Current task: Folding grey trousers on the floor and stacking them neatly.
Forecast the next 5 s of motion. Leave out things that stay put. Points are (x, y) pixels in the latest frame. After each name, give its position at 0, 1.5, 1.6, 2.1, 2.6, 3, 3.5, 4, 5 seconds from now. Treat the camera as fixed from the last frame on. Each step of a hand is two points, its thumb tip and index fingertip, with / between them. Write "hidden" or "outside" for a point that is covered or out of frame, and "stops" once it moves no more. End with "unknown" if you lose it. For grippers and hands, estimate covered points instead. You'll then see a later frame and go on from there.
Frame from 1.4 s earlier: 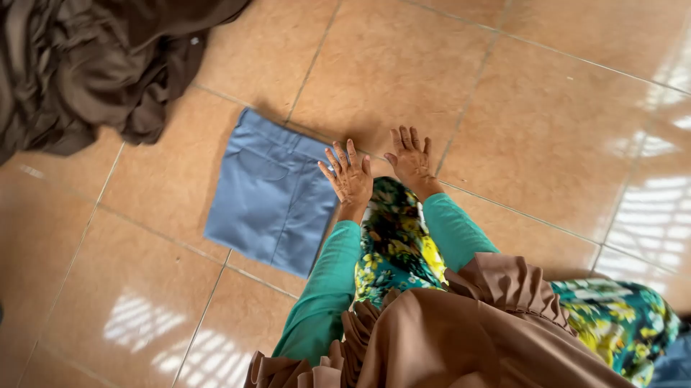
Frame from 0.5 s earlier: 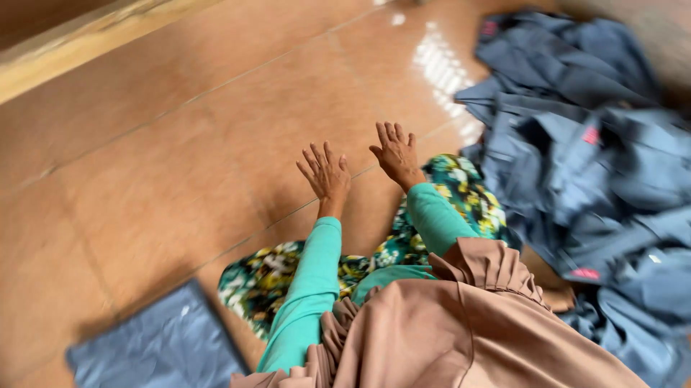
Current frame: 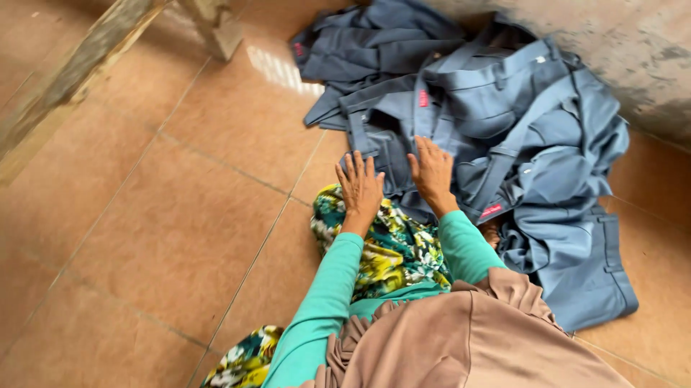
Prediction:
grey trousers: (551, 162) (505, 154) (504, 156) (472, 145) (447, 163) (453, 167) (383, 182) (291, 233) (268, 257)
left hand: (382, 174)/(368, 157) (393, 186)/(382, 166) (389, 178)/(386, 174) (326, 133)/(334, 131) (299, 166)/(298, 176) (339, 172)/(336, 182) (237, 194)/(239, 203) (143, 332)/(153, 338) (229, 299)/(253, 303)
right hand: (409, 156)/(415, 135) (518, 127)/(552, 102) (519, 131)/(543, 103) (386, 84)/(383, 78) (318, 186)/(310, 171) (338, 191)/(335, 185) (330, 213)/(329, 211) (288, 279)/(287, 279) (285, 294)/(286, 292)

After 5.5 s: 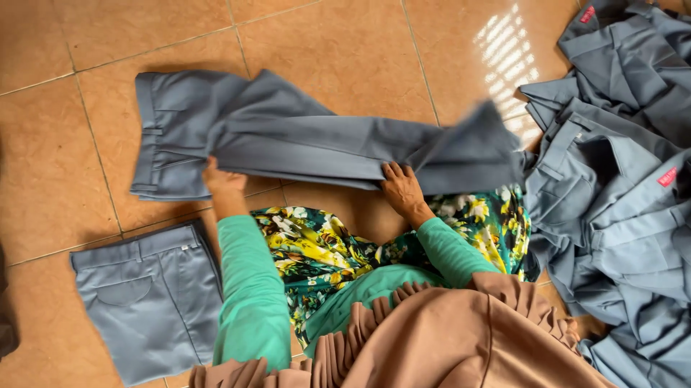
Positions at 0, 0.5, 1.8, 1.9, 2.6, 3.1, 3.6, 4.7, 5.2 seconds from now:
grey trousers: (318, 145) (279, 156) (272, 147) (268, 148) (284, 155) (332, 143) (291, 157) (303, 165) (306, 163)
left hand: (200, 146)/(222, 159) (265, 168)/(281, 179) (246, 196)/(249, 190) (255, 200)/(239, 194) (326, 172)/(318, 156) (417, 167)/(412, 148) (294, 167)/(301, 176) (370, 173)/(366, 150) (361, 143)/(352, 122)
right hand: (384, 183)/(384, 183) (384, 163)/(386, 172) (429, 167)/(426, 161) (430, 153)/(434, 144) (427, 143)/(440, 134) (497, 108)/(494, 84) (348, 158)/(357, 132) (378, 164)/(380, 143) (390, 136)/(398, 112)

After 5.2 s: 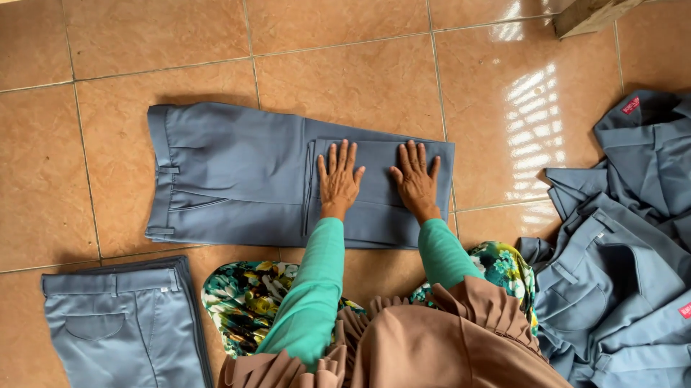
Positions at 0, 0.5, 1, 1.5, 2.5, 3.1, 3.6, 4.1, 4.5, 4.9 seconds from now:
grey trousers: (302, 181) (309, 184) (316, 190) (351, 207) (352, 202) (345, 194) (335, 193) (334, 190) (329, 187) (329, 193)
left hand: (362, 169)/(355, 146) (341, 204)/(327, 182) (348, 231)/(334, 211) (371, 263)/(388, 258) (299, 229)/(290, 227) (316, 218)/(307, 196) (316, 222)/(301, 203) (312, 219)/(301, 199) (308, 217)/(297, 197) (301, 221)/(288, 203)
right hand: (392, 168)/(404, 145) (441, 184)/(457, 164) (453, 223)/(459, 207) (406, 202)/(418, 177) (396, 245)/(394, 218) (371, 233)/(365, 205) (389, 203)/(401, 183) (357, 161)/(359, 140) (338, 207)/(337, 184) (376, 216)/(381, 194)

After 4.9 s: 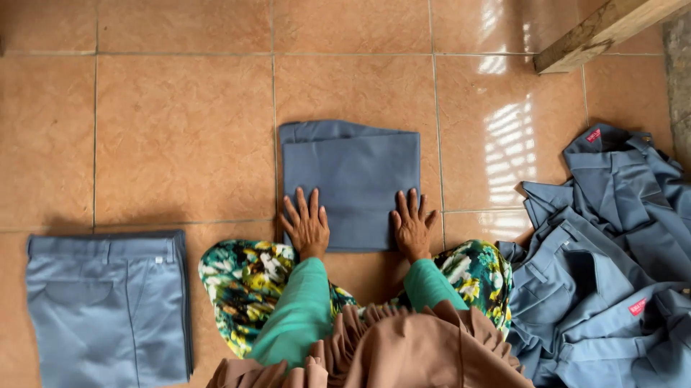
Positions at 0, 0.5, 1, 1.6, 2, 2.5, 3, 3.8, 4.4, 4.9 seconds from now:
grey trousers: (351, 186) (362, 194) (319, 227) (367, 183) (368, 185) (361, 214) (289, 207) (136, 323) (130, 328) (119, 319)
left hand: (320, 210)/(311, 192) (326, 224)/(300, 219) (314, 242)/(287, 232) (375, 249)/(364, 256) (379, 245)/(362, 248) (360, 275)/(348, 270) (217, 284)/(216, 269) outside outside (170, 315)/(142, 307)
right hand: (393, 214)/(400, 194) (383, 269)/(391, 221) (388, 271)/(370, 251) (395, 238)/(396, 237) (398, 223)/(401, 228) (421, 196)/(426, 200) (336, 166)/(334, 162) (180, 283)/(189, 254) (176, 279)/(170, 251) (179, 295)/(149, 278)

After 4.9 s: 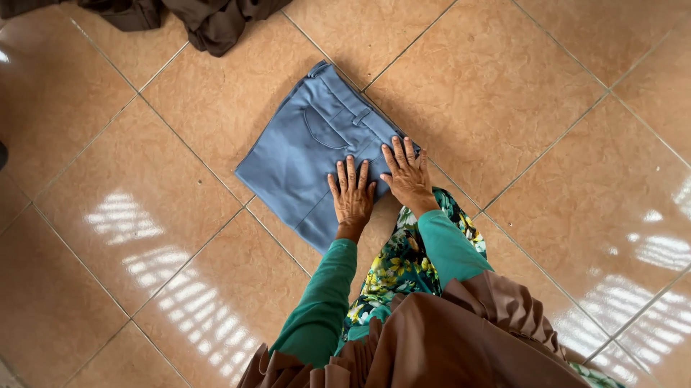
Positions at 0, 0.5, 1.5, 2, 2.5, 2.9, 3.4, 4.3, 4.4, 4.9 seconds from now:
grey trousers: (322, 151) (363, 157) stops
left hand: (373, 183)/(365, 161) (420, 166)/(413, 143) (566, 243)/(566, 219) outside outside outside outside outside outside outside
right hand: (384, 175)/(384, 146) (435, 168)/(446, 143) (570, 257)/(599, 247) outside outside outside outside outside outside outside

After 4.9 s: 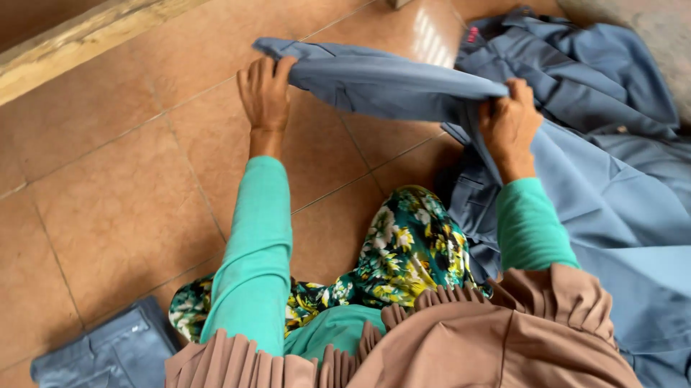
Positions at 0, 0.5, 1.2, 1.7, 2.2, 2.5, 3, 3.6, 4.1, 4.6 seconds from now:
grey trousers: (497, 124) (385, 170) (305, 182) (287, 181) (251, 200) (246, 202) (242, 202) (204, 210) (211, 214) (207, 216)
left hand: (288, 69)/(291, 63) (228, 229)/(231, 227) (250, 227)/(265, 241) (178, 233)/(205, 244) (226, 238)/(241, 255) (261, 218)/(273, 236) (263, 212)/(285, 210) (185, 248)/(200, 254) (255, 236)/(243, 245) (226, 245)/(226, 251)
right hand: (484, 107)/(492, 108) (362, 193)/(365, 193) (278, 239)/(284, 238) (329, 226)/(332, 227) (307, 231)/(312, 233) (307, 234)/(312, 235) (316, 227)/(294, 220) (329, 232)/(325, 227) (312, 195)/(324, 188) (307, 203)/(319, 206)

